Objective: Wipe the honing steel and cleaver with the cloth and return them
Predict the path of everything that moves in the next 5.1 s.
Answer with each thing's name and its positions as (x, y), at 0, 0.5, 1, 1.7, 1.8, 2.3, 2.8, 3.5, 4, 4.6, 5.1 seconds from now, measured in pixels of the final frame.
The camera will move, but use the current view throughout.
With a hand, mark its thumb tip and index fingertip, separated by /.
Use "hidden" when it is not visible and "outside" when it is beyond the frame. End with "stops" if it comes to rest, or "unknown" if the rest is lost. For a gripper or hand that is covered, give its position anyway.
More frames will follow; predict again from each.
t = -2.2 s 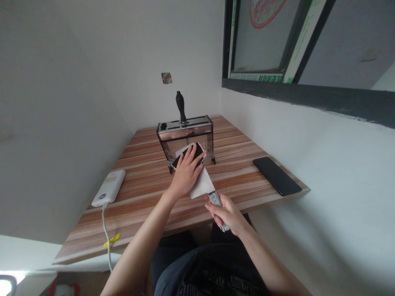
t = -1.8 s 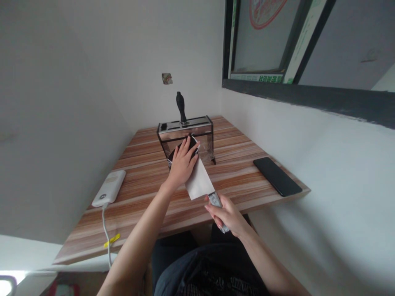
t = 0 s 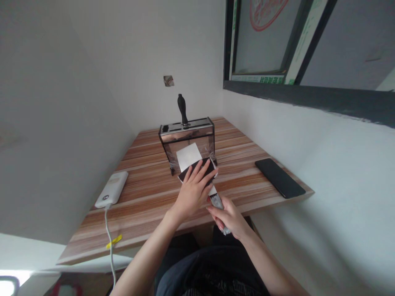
black and white cloth: (197, 170) (184, 151) (185, 151) (203, 183) (203, 184) (196, 171) (185, 153) (190, 158) (201, 182) (196, 171) (185, 152)
steel cleaver with light handle: (191, 158) (201, 183) (202, 183) (197, 170) (197, 170) (192, 157) (203, 183) (206, 185) (196, 169) (191, 158) (202, 183)
left hand: (210, 185)/(218, 170) (197, 160)/(202, 148) (198, 163)/(203, 150) (215, 202)/(223, 184) (216, 203)/(224, 186) (210, 186)/(216, 170) (199, 162)/(203, 149) (202, 169)/(206, 156) (213, 200)/(222, 183) (208, 185)/(215, 170) (197, 161)/(201, 148)

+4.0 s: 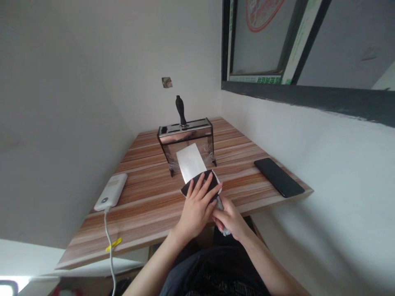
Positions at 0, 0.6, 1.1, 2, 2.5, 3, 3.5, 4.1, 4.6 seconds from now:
black and white cloth: (201, 183) (195, 172) (184, 153) (202, 184) (197, 174) (185, 152) (191, 160) (203, 183) (201, 180)
steel cleaver with light handle: (195, 169) (190, 159) (202, 184) (196, 170) (192, 159) (202, 183) (206, 185) (197, 168) (196, 165)
left hand: (213, 200)/(221, 183) (207, 186)/(214, 171) (196, 162)/(200, 148) (213, 202)/(221, 185) (208, 189)/(216, 174) (195, 160)/(199, 148) (202, 172)/(206, 158) (214, 200)/(222, 182) (214, 196)/(221, 180)

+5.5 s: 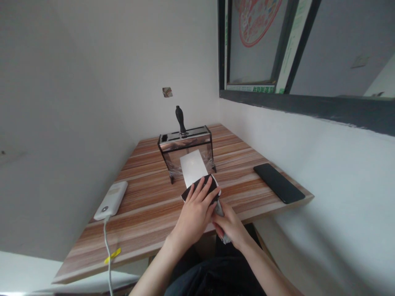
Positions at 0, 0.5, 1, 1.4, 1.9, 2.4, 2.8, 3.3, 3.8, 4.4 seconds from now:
black and white cloth: (201, 187) (190, 167) (182, 162) (183, 164) (180, 167) (209, 192) (206, 194) stops
steel cleaver with light handle: (196, 172) (204, 193) (199, 195) (200, 197) (218, 190) (239, 166) (256, 114) (221, 94) (208, 92) (202, 96)
left hand: (213, 203)/(221, 188) (203, 177)/(207, 164) (192, 170)/(195, 157) (186, 168)/(191, 158) (174, 163)/(177, 157) (216, 203)/(221, 192) (181, 169)/(186, 162) (177, 168)/(162, 157) (177, 168)/(168, 158) (179, 172)/(170, 159)
right hand: (208, 211)/(212, 214) (207, 213)/(208, 212) (205, 216)/(206, 215) (209, 222)/(209, 221) (236, 215)/(232, 221) (256, 193)/(250, 195) (265, 149)/(255, 149) (246, 100)/(250, 101) (222, 67)/(222, 60) (198, 70)/(203, 61)

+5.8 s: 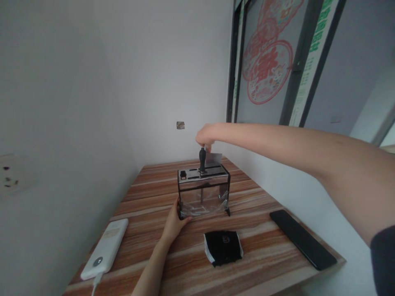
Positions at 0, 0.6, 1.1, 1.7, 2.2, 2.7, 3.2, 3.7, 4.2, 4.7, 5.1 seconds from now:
steel cleaver with light handle: (213, 161) (207, 178) (206, 185) (207, 186) (206, 186) (207, 188) (207, 188) (207, 188) (208, 188) (219, 182) (233, 180)
black-framed knife holder: (204, 192) (204, 192) (204, 192) (204, 192) (204, 192) (204, 192) (204, 192) (202, 191) (203, 191) (215, 185) (230, 184)
left hand: (189, 217)/(181, 198) (190, 217)/(183, 201) (190, 216)/(183, 202) (191, 216)/(183, 203) (191, 216)/(183, 201) (186, 211)/(175, 195) (187, 205)/(184, 187) (184, 202)/(184, 186) (185, 201)/(184, 187) (199, 195)/(196, 181) (213, 192)/(210, 179)
right hand: (199, 151)/(204, 148) (210, 161)/(207, 158) (208, 161)/(206, 161) (207, 159)/(198, 155) (206, 162)/(197, 150) (231, 162)/(230, 155) (228, 199)/(221, 179) (227, 196)/(218, 180) (227, 196)/(218, 180) (239, 189)/(229, 176) (253, 188)/(244, 175)

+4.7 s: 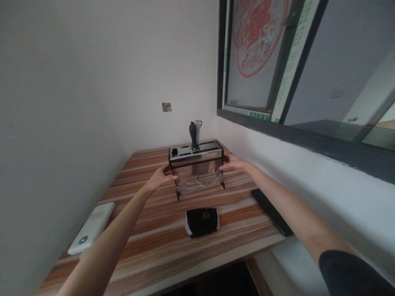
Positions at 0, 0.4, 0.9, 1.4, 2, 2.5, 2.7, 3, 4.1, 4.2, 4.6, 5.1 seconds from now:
black and white cloth: (202, 222) (202, 222) (202, 222) (202, 222) (202, 222) (202, 222) (202, 222) (202, 222) (217, 211) (225, 207) (231, 206) (232, 208)
steel cleaver with light handle: (201, 164) (215, 161) (220, 162) stops
black-framed knife holder: (197, 167) (212, 165) (218, 164) stops
left hand: (178, 177)/(179, 164) (193, 173)/(193, 161) (200, 172)/(199, 160) (201, 173)/(199, 160) (201, 173)/(199, 160) (201, 173)/(199, 160) (202, 173)/(198, 158) (193, 175)/(188, 162) (202, 202)/(201, 198) (209, 200)/(208, 197) (217, 202)/(217, 198) (213, 199)/(215, 198)
right hand: (220, 170)/(213, 157) (235, 167)/(227, 156) (241, 166)/(233, 156) (241, 168)/(233, 157) (240, 167)/(232, 157) (241, 168)/(234, 158) (240, 168)/(234, 160) (241, 168)/(237, 158) (226, 197)/(227, 195) (232, 193)/(232, 191) (239, 195)/(237, 190) (241, 191)/(240, 188)

